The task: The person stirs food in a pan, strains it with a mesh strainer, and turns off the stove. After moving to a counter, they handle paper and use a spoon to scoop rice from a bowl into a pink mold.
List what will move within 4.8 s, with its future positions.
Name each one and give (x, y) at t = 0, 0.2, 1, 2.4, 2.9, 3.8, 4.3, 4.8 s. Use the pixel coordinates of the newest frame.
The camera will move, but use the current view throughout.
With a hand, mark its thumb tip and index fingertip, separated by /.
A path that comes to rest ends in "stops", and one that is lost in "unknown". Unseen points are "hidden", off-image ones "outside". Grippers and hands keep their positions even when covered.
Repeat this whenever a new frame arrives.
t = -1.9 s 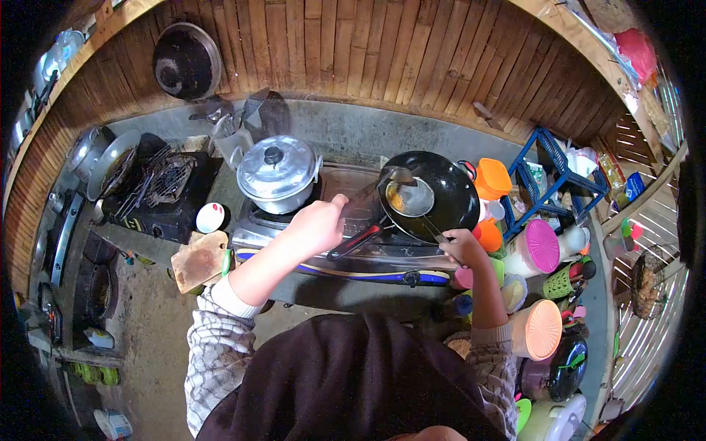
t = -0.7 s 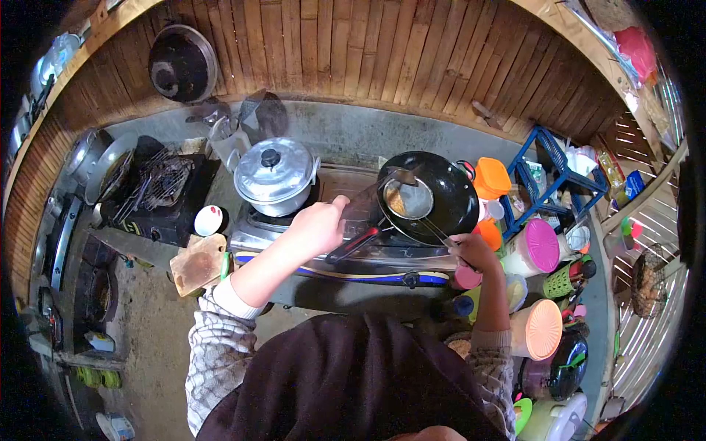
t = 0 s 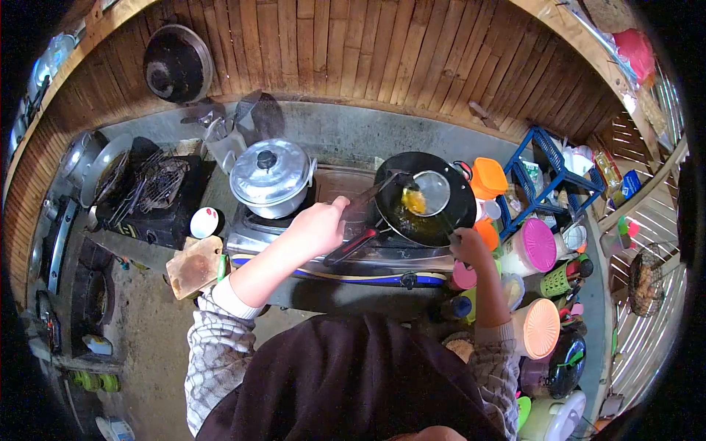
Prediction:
mesh strainer: (428, 195) (407, 200) (443, 208) (410, 203) (446, 192) (410, 204) (456, 194) (409, 205)
right hand: (452, 241)/(454, 234) (440, 250)/(440, 249) (487, 254)/(486, 242) (448, 251)/(450, 243) (472, 241)/(472, 238) (452, 246)/(451, 246) (475, 237)/(475, 234) (445, 254)/(447, 246)

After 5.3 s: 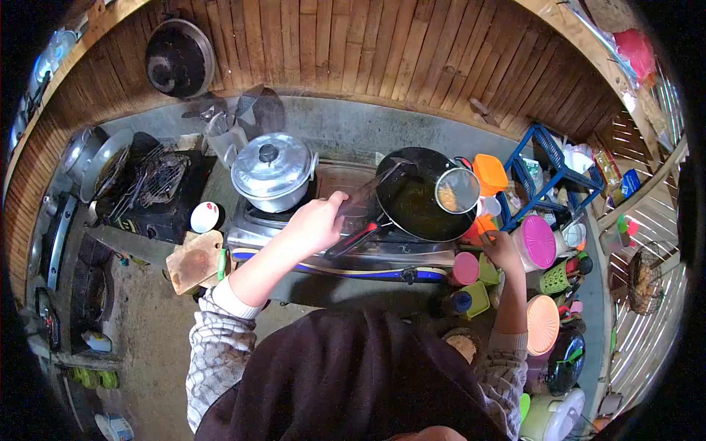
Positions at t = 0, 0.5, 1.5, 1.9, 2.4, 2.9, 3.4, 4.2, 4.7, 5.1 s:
metal spatula with dark handle: (374, 182) (376, 186) (393, 199) (388, 202) (385, 204) (387, 202) (380, 206) (380, 206) hidden hidden
mesh strainer: (458, 193) (415, 207) (442, 188) (432, 194) (431, 193) (432, 194) (434, 194) (434, 194) (434, 194) hidden
left hand: (340, 217)/(342, 196) (341, 220)/(342, 199) (361, 215)/(363, 201) (362, 216)/(363, 199) (362, 218)/(362, 199) (370, 214)/(371, 195) (378, 273)/(389, 263) (453, 368)/(458, 373) outside unknown
right hand: (482, 241)/(479, 238) (457, 250)/(454, 243) (472, 257)/(472, 250) (455, 264)/(457, 257) (460, 261)/(461, 258) (463, 267)/(467, 256) (426, 300)/(432, 281) (436, 382)/(468, 377) outside unknown

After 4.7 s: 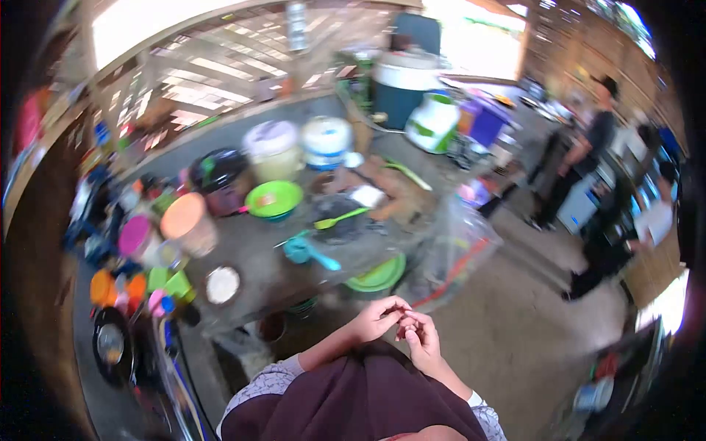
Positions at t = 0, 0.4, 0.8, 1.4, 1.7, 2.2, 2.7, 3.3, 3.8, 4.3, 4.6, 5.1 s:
brown speckled plate: hidden hidden hidden hidden (481, 92) (481, 92) (481, 92) (478, 94) (476, 95) (491, 98) (501, 110) (507, 118)
left hand: (402, 310)/(409, 308) (515, 321)/(518, 323) (534, 262)/(538, 265) (578, 220)/(578, 223) (569, 189)/(570, 190) (542, 141)/(543, 142) (518, 111)/(516, 110) (485, 102)/(474, 99) (487, 101)/(475, 98) (500, 102)/(491, 101) (510, 110)/(504, 109) (512, 119)/(506, 119)
right hand: (407, 329)/(408, 310) (514, 331)/(521, 317) (551, 274)/(555, 266) (589, 237)/(590, 234) (585, 200)/(583, 197) (556, 153)/(553, 151) (525, 111)/(523, 110) (482, 92)/(480, 95) (478, 93)/(475, 93) (500, 92)/(497, 92) (511, 104)/(508, 104) (513, 118)/(512, 118)

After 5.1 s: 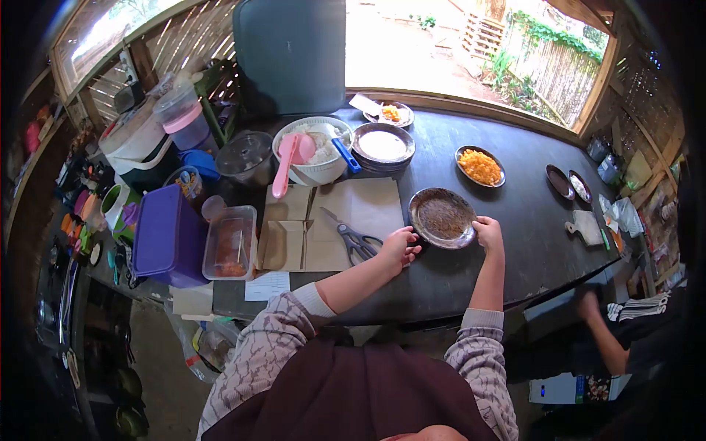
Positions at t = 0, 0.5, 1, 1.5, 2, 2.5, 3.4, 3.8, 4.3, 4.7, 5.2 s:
folded brown paper strip: (282, 244) (282, 244) (282, 244) (294, 243) (295, 245) (300, 245) (316, 231) (371, 228) (442, 224) stops
left hand: (413, 236)/(411, 225) (363, 232)/(370, 221) (277, 230)/(270, 215) (278, 229)/(268, 213) (280, 228)/(278, 219) (292, 230)/(292, 222) (295, 224)/(295, 219) (353, 216)/(356, 209) (430, 214)/(431, 209) (430, 216)/(429, 215) (430, 218)/(430, 219)
right hand: (471, 220)/(473, 217) (466, 189)/(461, 195) (318, 224)/(314, 212) (301, 226)/(300, 218) (301, 223)/(301, 219) (304, 224)/(304, 220) (328, 214)/(328, 211) (393, 221)/(392, 216) (460, 213)/(458, 210) (458, 215)/(459, 210) (459, 219)/(459, 216)

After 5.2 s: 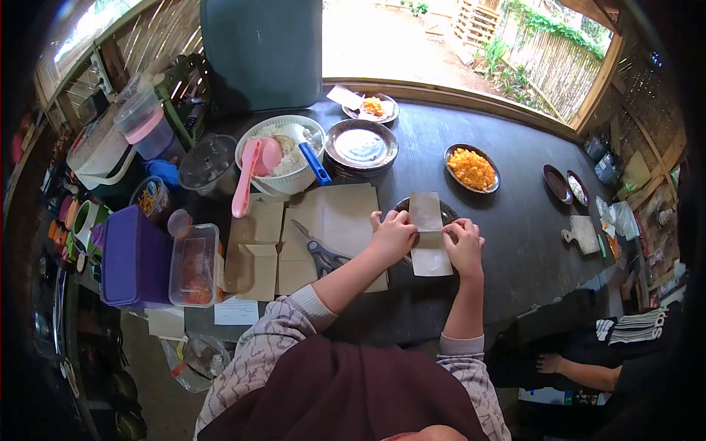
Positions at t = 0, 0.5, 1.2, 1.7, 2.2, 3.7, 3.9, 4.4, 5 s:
folded brown paper strip: (428, 234) (429, 232) (431, 232) (424, 239) (416, 242) stops
rice spoon with blue handle: (309, 155) (309, 155) (309, 155) (309, 155) (308, 154) (311, 136) (316, 140) (314, 146) (320, 131)
left hand: (413, 233)/(413, 233) (413, 230)/(414, 228) (427, 234)/(427, 230) (307, 200)/(310, 180) (254, 179)/(242, 162) (259, 188)/(254, 176) (261, 189)/(256, 175) (261, 188)/(257, 175) (253, 189)/(251, 180)
right hand: (446, 234)/(445, 230) (446, 233)/(446, 228) (448, 226)/(453, 216) (434, 219)/(437, 203) (317, 205)/(315, 172) (314, 132)/(318, 134) (318, 135)/(324, 138) (313, 140)/(323, 147) (320, 122)/(325, 130)

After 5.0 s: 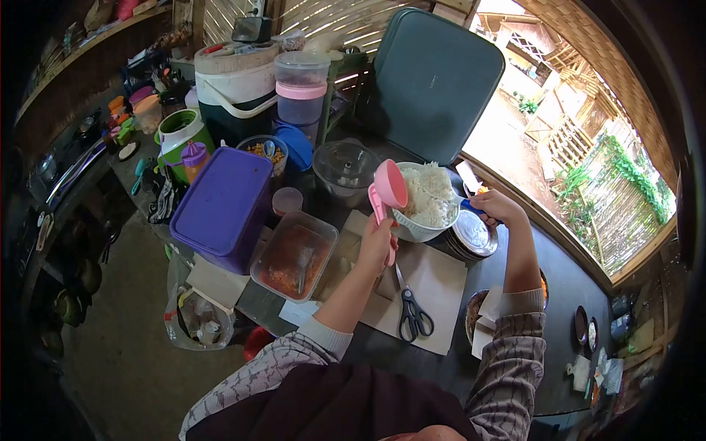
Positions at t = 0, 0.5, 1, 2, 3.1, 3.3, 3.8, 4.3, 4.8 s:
pink rice mold with handle: (386, 194) (411, 210) (431, 236) (392, 212) (389, 210) (390, 210) (397, 224) (410, 241) (418, 259)
rice spoon with blue handle: (459, 203) (462, 201) (464, 225) (446, 204) (453, 216) (453, 217) (468, 209) (467, 207) (472, 233)
left hand: (392, 220)/(391, 211) (412, 222)/(413, 219) (425, 253)/(431, 254) (402, 226)/(402, 218) (398, 224)/(401, 216) (398, 223)/(401, 216) (396, 245)/(399, 240) (402, 252)/(405, 254) (414, 269)/(415, 272)
right hand: (472, 200)/(471, 208) (480, 203)/(478, 202) (486, 266)/(483, 237) (459, 204)/(458, 196) (467, 217)/(461, 219) (466, 218)/(459, 217) (483, 211)/(475, 210) (484, 210)/(476, 208) (495, 239)/(484, 234)

